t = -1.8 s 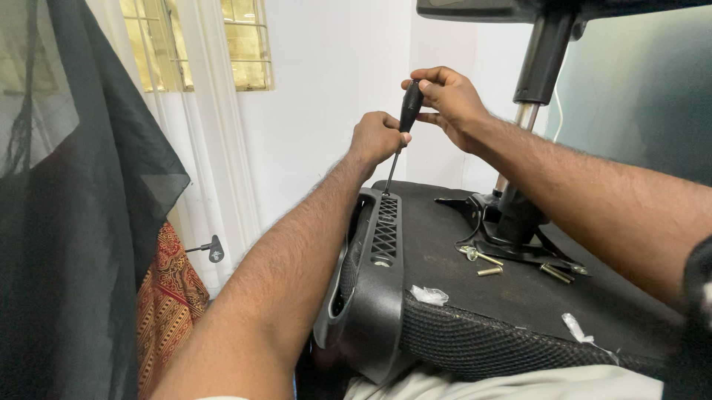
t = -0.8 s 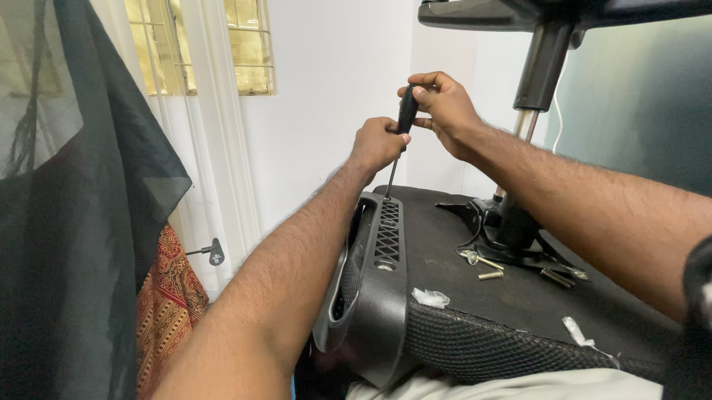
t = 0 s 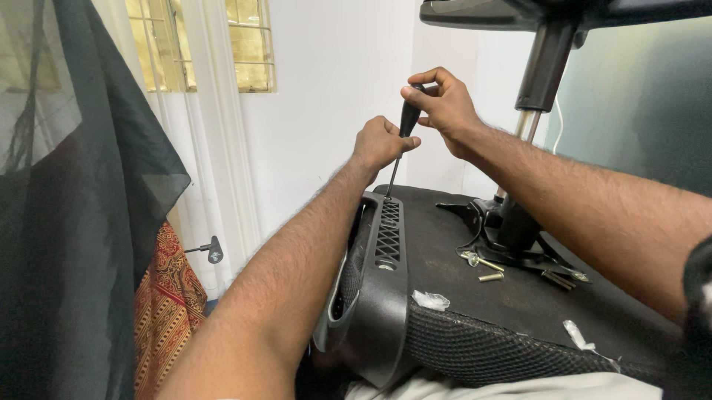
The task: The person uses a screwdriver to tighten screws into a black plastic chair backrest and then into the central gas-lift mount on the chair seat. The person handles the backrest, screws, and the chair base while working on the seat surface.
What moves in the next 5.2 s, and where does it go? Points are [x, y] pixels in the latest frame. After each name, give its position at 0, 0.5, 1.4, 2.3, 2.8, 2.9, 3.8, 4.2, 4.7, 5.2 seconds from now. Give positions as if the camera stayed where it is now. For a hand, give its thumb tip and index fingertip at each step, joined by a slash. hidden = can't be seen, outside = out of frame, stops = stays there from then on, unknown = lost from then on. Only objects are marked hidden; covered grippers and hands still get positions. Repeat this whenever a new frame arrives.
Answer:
left hand: [415, 143]/[397, 139] [412, 144]/[395, 141] [413, 144]/[394, 143] [402, 135]/[402, 134] [405, 138]/[405, 137] stops

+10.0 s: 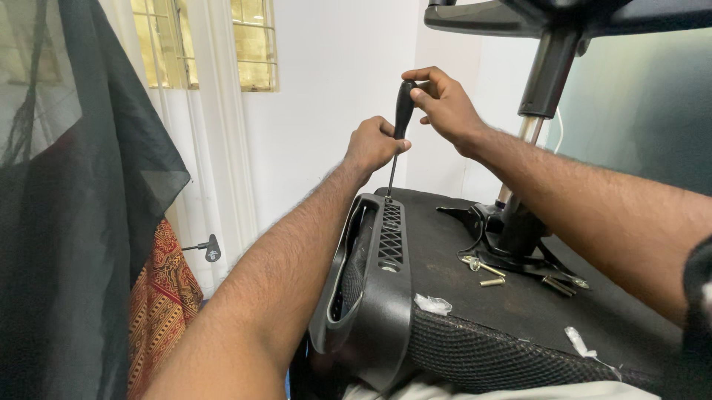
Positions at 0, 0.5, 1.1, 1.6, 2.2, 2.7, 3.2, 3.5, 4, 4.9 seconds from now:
black-handled screwdriver: [400, 128] [402, 129] [404, 128] [403, 128] [403, 127] [404, 127] [404, 127] [402, 127] [422, 129] [498, 142]
brass screw: [388, 199] [388, 199] [388, 199] [388, 199] [388, 199] [388, 199] [388, 199] [388, 199] [384, 202] [452, 210]
left hand: [406, 146]/[395, 141] [407, 140]/[404, 144] [403, 139]/[403, 142] [409, 137]/[403, 138] [409, 135]/[399, 137] [408, 141]/[395, 139] [409, 140]/[395, 139] [409, 144]/[406, 145] [388, 200]/[380, 195] [467, 194]/[453, 210]
right hand: [417, 90]/[406, 80] [413, 87]/[407, 78] [418, 87]/[413, 76] [414, 87]/[407, 82] [411, 87]/[410, 81] [409, 90]/[410, 82] [409, 97]/[416, 80] [414, 99]/[414, 77] [435, 98]/[440, 79] [465, 89]/[456, 93]

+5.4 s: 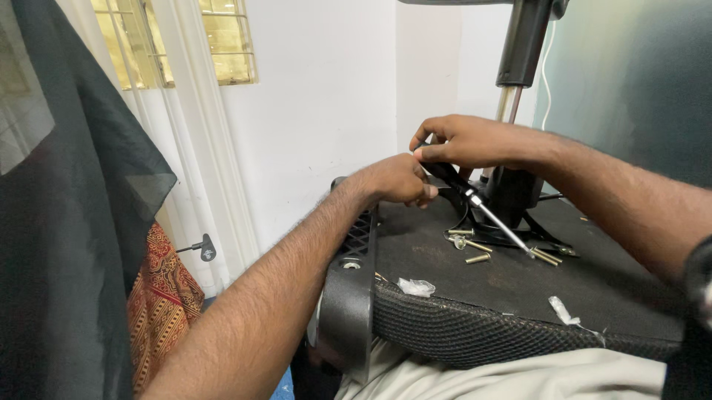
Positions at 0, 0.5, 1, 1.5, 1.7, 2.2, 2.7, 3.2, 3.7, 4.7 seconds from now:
black-handled screwdriver: [466, 192] [464, 232] [496, 248] stops
black plastic chair armrest with lattice: [348, 278] [344, 280] [315, 256] [315, 200] [311, 176] [445, 56] hidden [658, 76] outside [630, 218]
left hand: [437, 192]/[422, 203] [391, 218]/[357, 179] [347, 185]/[327, 168] [359, 130]/[343, 102] [356, 116]/[356, 73] [436, 126]/[477, 79] [567, 182]/[652, 68] [617, 146]/[657, 119] [602, 180]/[625, 115] [540, 229]/[524, 218]
right hand: [418, 155]/[418, 147] [419, 206]/[419, 191] [384, 188]/[389, 187] [360, 149]/[347, 160] [382, 95]/[368, 137] [490, 19]/[477, 32] [650, 93]/[645, 68] outside outside [652, 228]/[678, 245]

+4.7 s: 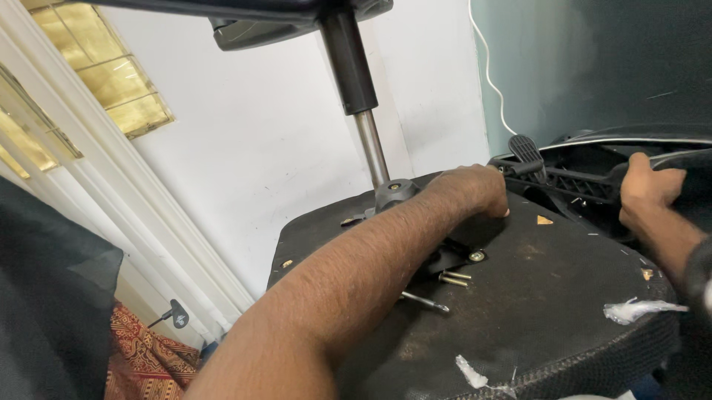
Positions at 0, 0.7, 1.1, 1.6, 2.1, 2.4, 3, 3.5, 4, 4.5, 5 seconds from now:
black-handled screwdriver: [421, 300] [421, 300] [421, 300] [421, 300] [394, 316] [442, 320] [503, 160] [478, 260] [478, 232] [470, 249] [475, 234]
black plastic chair armrest with lattice: [601, 172] [559, 230] stops
brass screw: [356, 359] [356, 359] [356, 359] [356, 359] [356, 359] [356, 359] [356, 359] [356, 359] [356, 359] [407, 345] [419, 308]
left hand: [503, 214]/[487, 203] [498, 213]/[486, 193] [494, 226]/[481, 213] [371, 186]/[366, 209] [381, 206]/[378, 249] [387, 198]/[399, 240] [407, 248]/[397, 255] [430, 251]/[434, 270] [399, 185]/[420, 210] [422, 305]/[404, 283] [447, 267]/[429, 255]
right hand: [636, 165]/[669, 175] [619, 78]/[646, 64] [468, 146]/[481, 154] [455, 281]/[442, 254] [437, 301]/[410, 256] [436, 309]/[418, 256] [479, 143]/[473, 146] [494, 270]/[473, 265] [487, 237]/[473, 230] [485, 256]/[467, 247] [475, 232]/[464, 225]

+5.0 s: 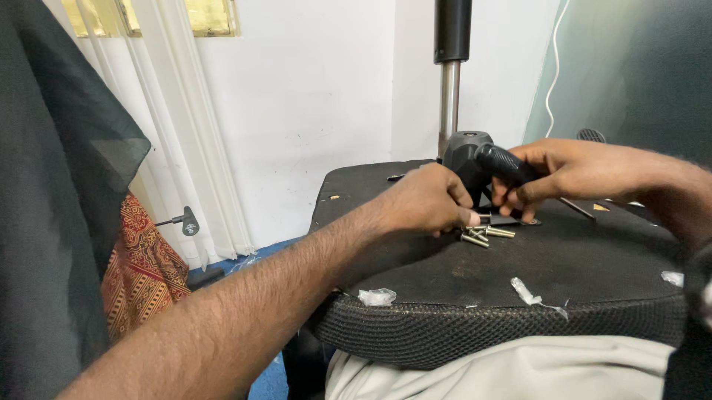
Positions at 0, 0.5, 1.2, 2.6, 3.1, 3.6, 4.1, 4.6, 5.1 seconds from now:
black-handled screwdriver: [528, 181] [508, 132] [518, 109] [528, 111] [534, 119] [531, 117] [532, 116] [529, 119] [536, 120]
left hand: [477, 221]/[458, 213] [473, 141]/[457, 159] [484, 141]/[461, 153] [512, 105]/[492, 103] [520, 112]/[508, 81] [532, 116]/[516, 112] [526, 95]/[504, 110] [517, 99]/[500, 99] [538, 90]/[516, 108]
right hand: [510, 197]/[498, 192] [479, 143]/[479, 148] [504, 103]/[495, 122] [517, 81]/[499, 118] [530, 87]/[527, 90] [526, 62]/[531, 50] [527, 65]/[513, 50] [521, 64]/[504, 53] [521, 61]/[510, 54]

